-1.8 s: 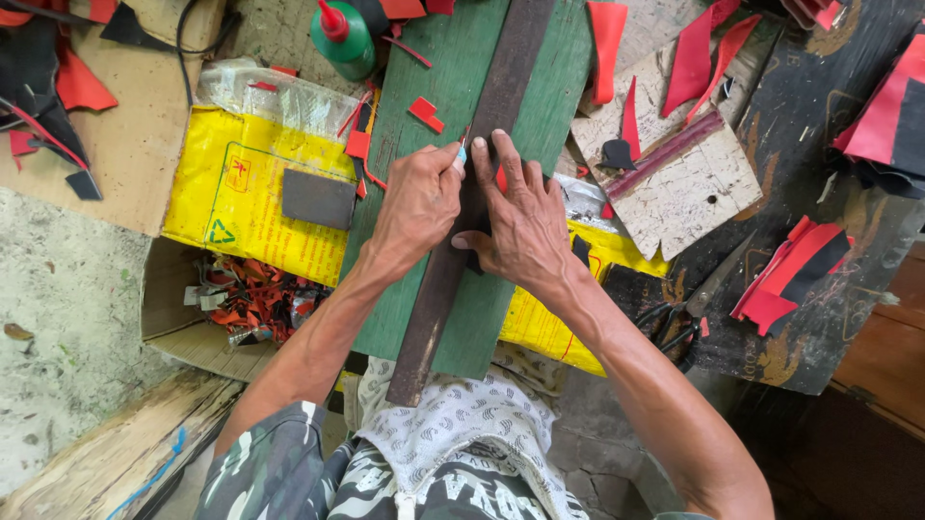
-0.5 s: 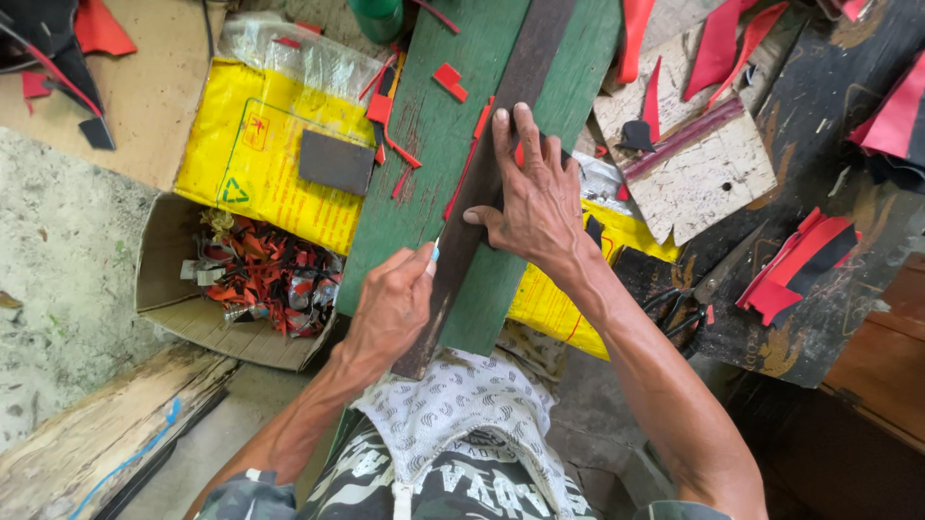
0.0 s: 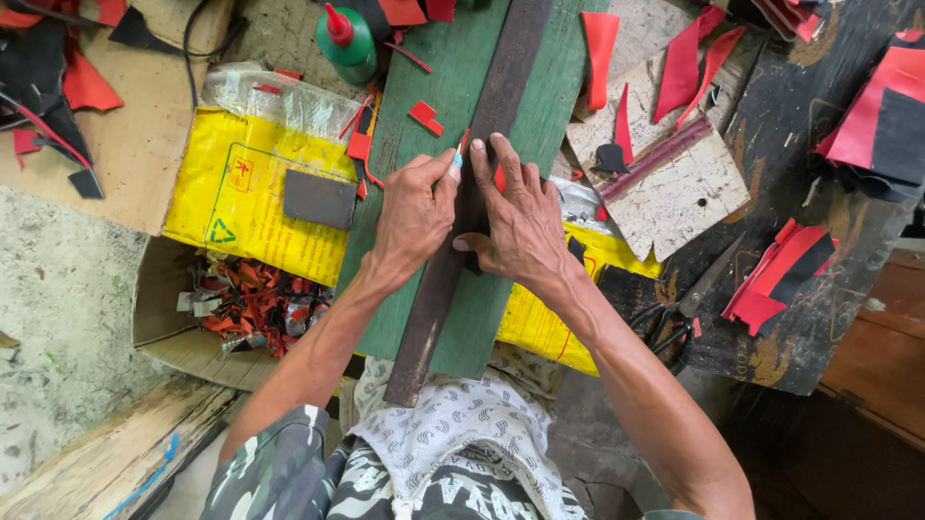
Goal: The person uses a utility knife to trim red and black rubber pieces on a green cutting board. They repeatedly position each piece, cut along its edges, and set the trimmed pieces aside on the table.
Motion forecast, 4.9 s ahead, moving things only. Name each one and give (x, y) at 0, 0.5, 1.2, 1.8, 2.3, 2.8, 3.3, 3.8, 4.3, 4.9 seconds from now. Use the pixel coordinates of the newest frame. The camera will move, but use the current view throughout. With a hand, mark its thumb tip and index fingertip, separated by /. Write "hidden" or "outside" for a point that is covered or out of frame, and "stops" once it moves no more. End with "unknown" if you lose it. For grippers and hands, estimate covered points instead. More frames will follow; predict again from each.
light blue utility knife: (457, 159) (453, 168) (449, 205) (423, 285) (423, 199) (425, 163) (356, 357) (330, 350) (311, 331) (346, 324)
long dark metal ruler: (462, 202) (453, 217) (459, 224) (461, 220) (459, 217) (459, 217) (459, 217) (440, 206) (437, 181) (432, 223)
orange, red and black square rubber patch: (500, 178) (491, 187) (493, 199) (496, 193) (491, 221) (496, 218) (501, 218) (527, 218) (681, 187) (892, 135)
long thin red rubber strip: (465, 142) (465, 142) (465, 142) (465, 142) (465, 142) (430, 231) (335, 156) stops
left hand: (454, 167)/(455, 149) (450, 171)/(452, 158) (445, 213)/(446, 210) (418, 294)/(422, 271) (448, 197)/(428, 183) (436, 159)/(421, 165) (385, 357)/(359, 368) (360, 355)/(338, 358) (346, 331)/(324, 337) (371, 334)/(347, 344)
right hand: (462, 255)/(479, 143) (454, 261)/(470, 154) (463, 268)/(477, 163) (463, 261)/(479, 155) (471, 241)/(507, 174) (495, 238)/(536, 182) (531, 206)/(542, 188) (576, 212)/(598, 187) (706, 233)/(716, 228) (757, 103)/(768, 86)

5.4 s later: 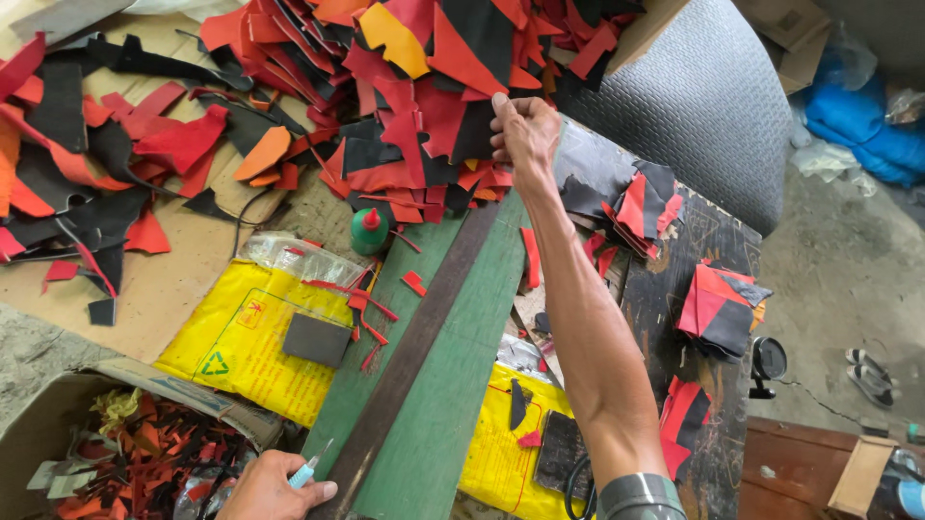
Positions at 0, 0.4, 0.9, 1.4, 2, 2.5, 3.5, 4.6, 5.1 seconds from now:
light blue utility knife: (305, 472) (306, 472) (292, 480) (284, 481) (286, 479) (287, 477) (280, 477) (250, 484) (251, 483)
black rubber piece with two red ends: (474, 43) (491, 42) (477, 371) (477, 371) (477, 371) (456, 388) (503, 368) (612, 385) (617, 383)
left hand: (327, 489)/(300, 494) (331, 489)/(304, 498) (322, 495)/(296, 507) (317, 493)/(283, 514) (319, 492)/(288, 511) (319, 490)/(285, 512) (311, 491)/(282, 509) (288, 497)/(262, 514) (287, 498)/(264, 513)
right hand: (500, 96)/(503, 112) (550, 70)/(557, 72) (553, 244)/(554, 233) (496, 363)/(513, 343) (437, 467)/(432, 466) (456, 372)/(480, 348) (508, 349)/(511, 342) (575, 411)/(575, 408) (578, 406)/(585, 406)

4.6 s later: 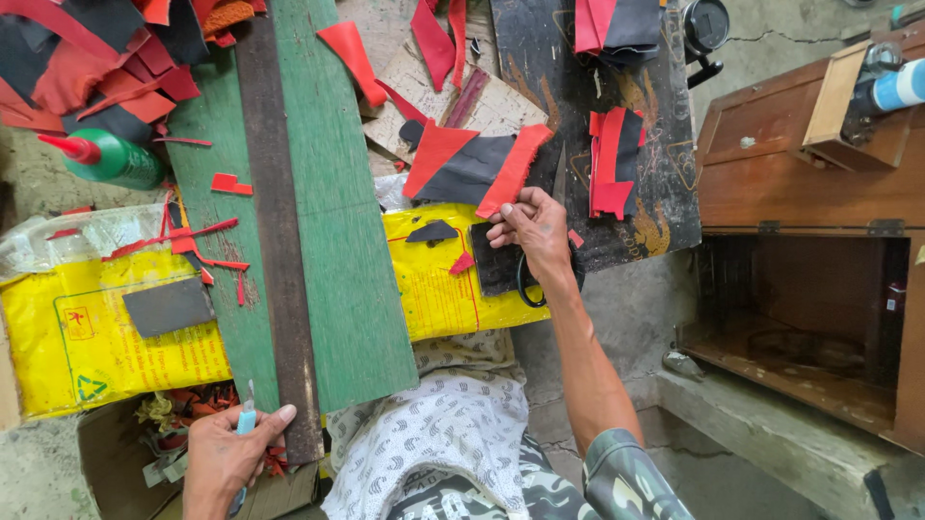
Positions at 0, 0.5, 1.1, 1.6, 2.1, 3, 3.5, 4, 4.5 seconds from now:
light blue utility knife: (246, 420) (246, 420) (255, 413) (241, 402) (251, 308) hidden hidden (204, 372) (204, 372)
black rubber piece with two red ends: (474, 168) (471, 164) (476, 154) (397, 144) (304, 194) (154, 378) (14, 392) outside outside
left hand: (287, 410)/(277, 432) (286, 412)/(277, 430) (294, 406)/(280, 428) (266, 394)/(246, 405) (274, 311)/(252, 300) (305, 265)/(308, 242) (220, 278)/(211, 267) (169, 291)/(145, 275) (72, 300)/(64, 284)
right hand: (505, 201)/(507, 198) (502, 195)/(514, 191) (526, 179)/(531, 168) (490, 140)/(496, 102) (423, 170)/(427, 117) (354, 258)/(334, 212) (319, 272)/(312, 264) (255, 285)/(260, 293) (187, 304)/(199, 299)

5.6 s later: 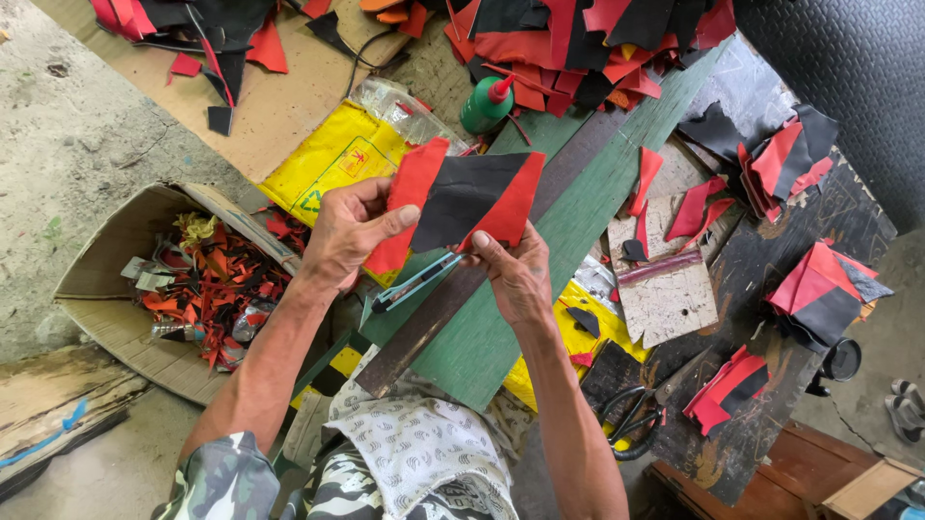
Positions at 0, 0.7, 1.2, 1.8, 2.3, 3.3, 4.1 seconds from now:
light blue utility knife: (416, 282) (416, 282) (416, 282) (416, 282) (416, 282) (435, 263) (436, 260)
black rubber piece with two red ends: (462, 199) (486, 235) (503, 244) (543, 291) (536, 271) (791, 131) (791, 131)
left hand: (411, 216)/(414, 194) (446, 239)/(449, 242) (474, 243)/(478, 234) (628, 238)/(673, 211) (514, 276)/(522, 242) (420, 294)/(408, 272) (426, 296)/(414, 273)
right hand: (480, 233)/(485, 217) (534, 240)/(533, 229) (553, 262)/(556, 249) (552, 322)/(562, 301) (542, 317)/(549, 302) outside outside

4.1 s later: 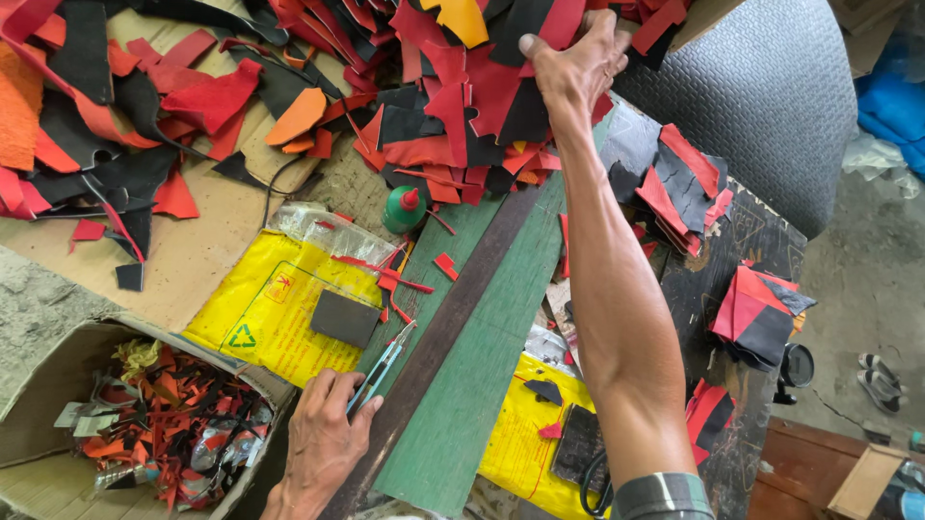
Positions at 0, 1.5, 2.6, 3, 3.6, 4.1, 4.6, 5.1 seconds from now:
light blue utility knife: (377, 371) (376, 379) (367, 380) (367, 377) (380, 369) (385, 372) (376, 398) (361, 433)
black rubber piece with red stripe: (541, 26) (549, 324) (592, 350) (615, 334) (690, 205) (690, 205) (690, 205) hidden
black rubber piece with red triangle: (506, 98) (506, 98) (506, 98) (506, 98) (506, 98) (527, 168) (504, 310) (485, 328)
left hand: (378, 402)/(362, 381) (364, 404)/(349, 385) (354, 405)/(336, 382) (355, 402)/(336, 381) (371, 394)/(357, 377) (379, 396)/(362, 386) (367, 421)/(352, 407) (370, 453)/(346, 425)
right hand: (528, 41)/(580, 23) (538, 412)/(534, 403) (611, 373)/(631, 367) (649, 355)/(662, 339) (562, 162)/(565, 152) (557, 222)/(558, 218) (525, 372)/(525, 355) (506, 374)/(519, 345)

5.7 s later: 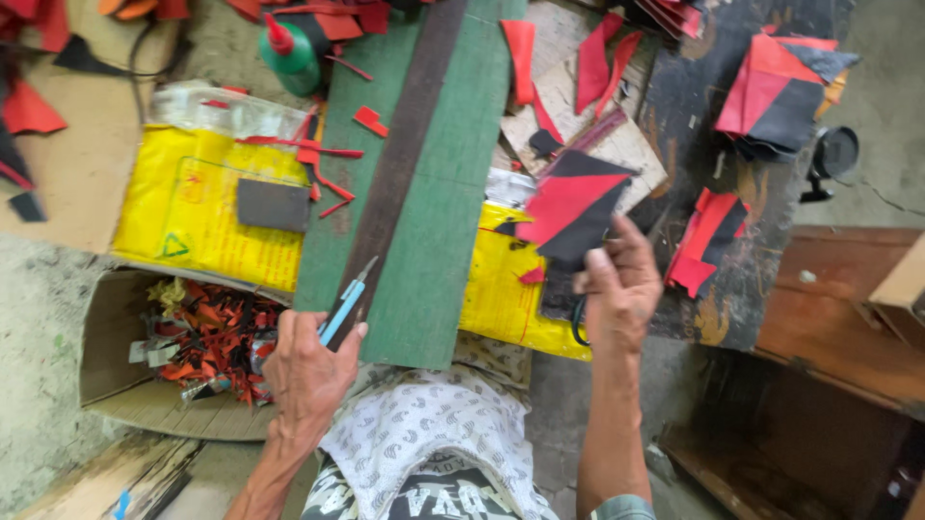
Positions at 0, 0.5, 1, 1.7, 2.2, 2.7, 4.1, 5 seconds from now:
light blue utility knife: (344, 309) (325, 312) (317, 315) (320, 317) (309, 303) (317, 316) (312, 327) (318, 328)
black rubber piece with red triangle: (575, 207) (583, 194) (581, 195) (587, 197) stops
left hand: (360, 329)/(323, 318) (349, 335)/(307, 326) (341, 337)/(299, 328) (344, 338)/(301, 328) (313, 319)/(292, 317) (350, 337)/(305, 312) (341, 341)/(298, 338) (341, 341)/(302, 335)
right hand: (593, 253)/(614, 220) (586, 238)/(604, 220) (584, 241)/(601, 223) (578, 251)/(605, 226) (561, 244)/(576, 217) (620, 233)/(644, 214) (625, 221)/(650, 196) (615, 225)/(648, 199)

